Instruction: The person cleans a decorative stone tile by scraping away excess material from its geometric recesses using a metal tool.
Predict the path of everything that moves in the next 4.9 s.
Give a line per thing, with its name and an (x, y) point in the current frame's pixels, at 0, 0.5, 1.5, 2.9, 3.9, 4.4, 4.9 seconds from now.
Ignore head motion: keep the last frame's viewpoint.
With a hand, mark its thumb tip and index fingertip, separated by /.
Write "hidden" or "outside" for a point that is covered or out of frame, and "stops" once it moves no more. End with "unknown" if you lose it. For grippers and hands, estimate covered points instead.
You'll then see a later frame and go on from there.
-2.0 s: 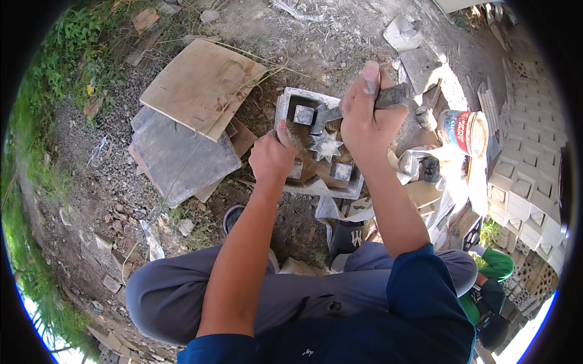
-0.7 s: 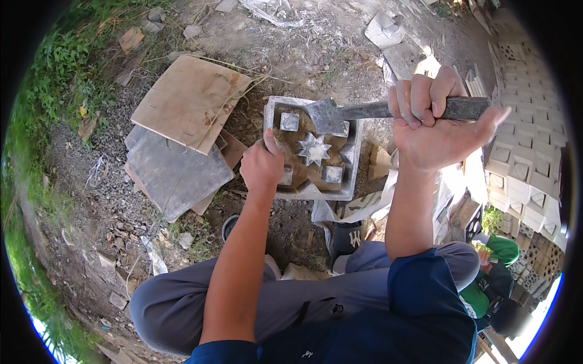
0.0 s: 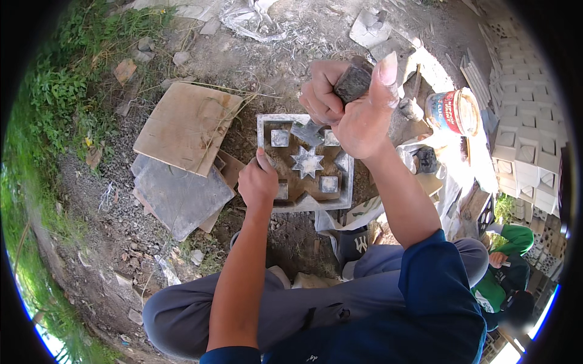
metal scraper tool: (328, 109) (353, 117) (414, 188) (379, 179) (375, 194) (372, 196) (370, 201)
left hand: (262, 149)/(265, 165) (261, 146)/(265, 163) (258, 144)/(254, 158) (262, 144)/(262, 159) stops
right hand: (387, 60)/(349, 110) (388, 65)/(387, 111) (461, 188)/(412, 184) (383, 161)/(381, 175) (447, 211)/(408, 205) (422, 202)/(399, 202) (426, 216)/(399, 210)

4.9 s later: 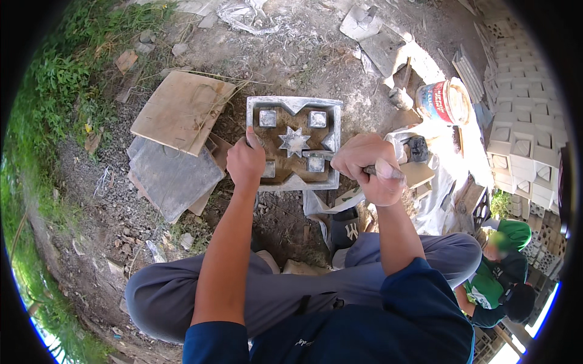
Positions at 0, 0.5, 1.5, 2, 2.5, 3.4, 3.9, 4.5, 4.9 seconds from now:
metal scraper tool: (341, 160) (336, 154) (344, 183) (311, 182) (314, 176) (310, 186) (310, 187) (298, 186) (273, 183)
right hand: (397, 165)/(375, 174) (387, 156)/(369, 167) (416, 181)/(387, 195) (368, 202)/(343, 200) (378, 179)/(352, 192) (343, 192)/(339, 209) (366, 201)/(347, 217) (345, 190)/(341, 208) (315, 195)/(325, 206)

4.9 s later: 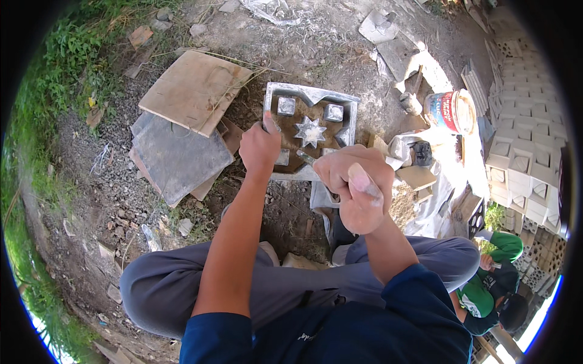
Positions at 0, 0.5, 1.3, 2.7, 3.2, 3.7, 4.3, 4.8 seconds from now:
metal scraper tool: (312, 162) (313, 162) (405, 152) (386, 119) (381, 126) (383, 125) (375, 123) (384, 123)
right hand: (363, 175)/(357, 191) (357, 173)/(360, 184) (466, 162)/(439, 176) (423, 98)/(409, 117) (385, 120)/(392, 133) (389, 110)/(388, 131) (385, 98)/(382, 129) (397, 97)/(391, 130)

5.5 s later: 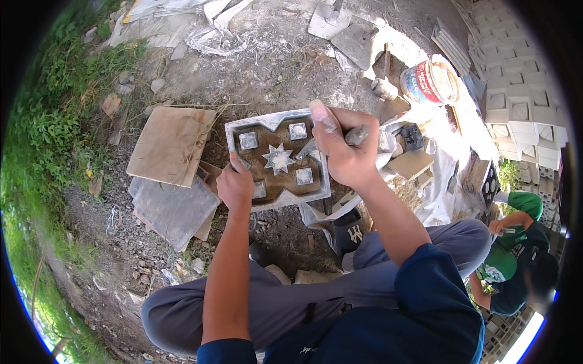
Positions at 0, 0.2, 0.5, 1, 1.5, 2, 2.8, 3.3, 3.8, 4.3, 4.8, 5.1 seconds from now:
metal scraper tool: (315, 145) (315, 147) (316, 144) (315, 145) (321, 145) (320, 143) (324, 139) (319, 143) (316, 144) (371, 143) (345, 163) (330, 173)
right hand: (318, 114)/(329, 146) (320, 115)/(331, 144) (320, 105)/(330, 138) (324, 112)/(332, 144) (338, 112)/(339, 144) (320, 102)/(325, 136) (320, 96)/(335, 131) (317, 95)/(330, 129) (313, 100)/(325, 132) (485, 152)/(414, 140) (427, 157)/(375, 164) (395, 202)/(352, 179)

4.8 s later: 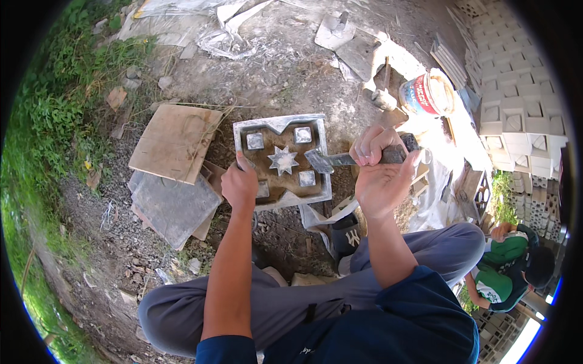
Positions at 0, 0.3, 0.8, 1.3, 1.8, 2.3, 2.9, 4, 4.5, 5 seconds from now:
metal scraper tool: (351, 158) (338, 167) (334, 156) (329, 159) (330, 161) (327, 158) (318, 157) (324, 158) (332, 154) (334, 168)
right hand: (424, 153)/(378, 160) (398, 192)/(356, 175) (385, 158)/(350, 152) (357, 161)/(342, 156) (377, 165)/(349, 157) (367, 146)/(343, 146) (343, 151)/(331, 151) (352, 148)/(343, 158) (411, 157)/(362, 159) (438, 157)/(387, 179)

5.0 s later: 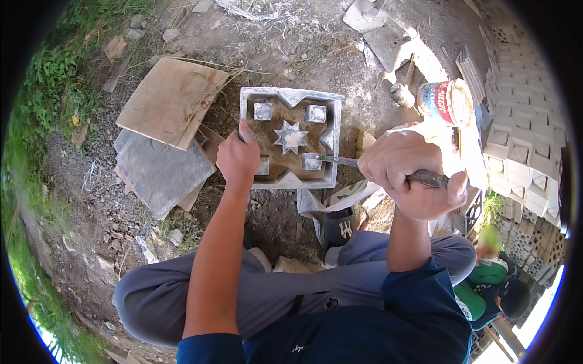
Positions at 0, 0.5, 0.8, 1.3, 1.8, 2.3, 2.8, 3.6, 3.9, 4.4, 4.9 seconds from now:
metal scraper tool: (364, 165) (355, 164) (348, 162) (341, 163) (340, 168) (378, 186) (333, 188) (310, 194) (314, 192) (329, 188) (414, 161)
right hand: (483, 187)/(416, 189) (433, 196)/(388, 185) (424, 185)/(380, 179) (407, 199)/(373, 184) (405, 211)/(372, 191) (474, 203)/(427, 209) (408, 206)/(360, 203) (362, 218)/(344, 227) (351, 192)/(341, 210) (374, 172)/(358, 193) (499, 198)/(471, 198)

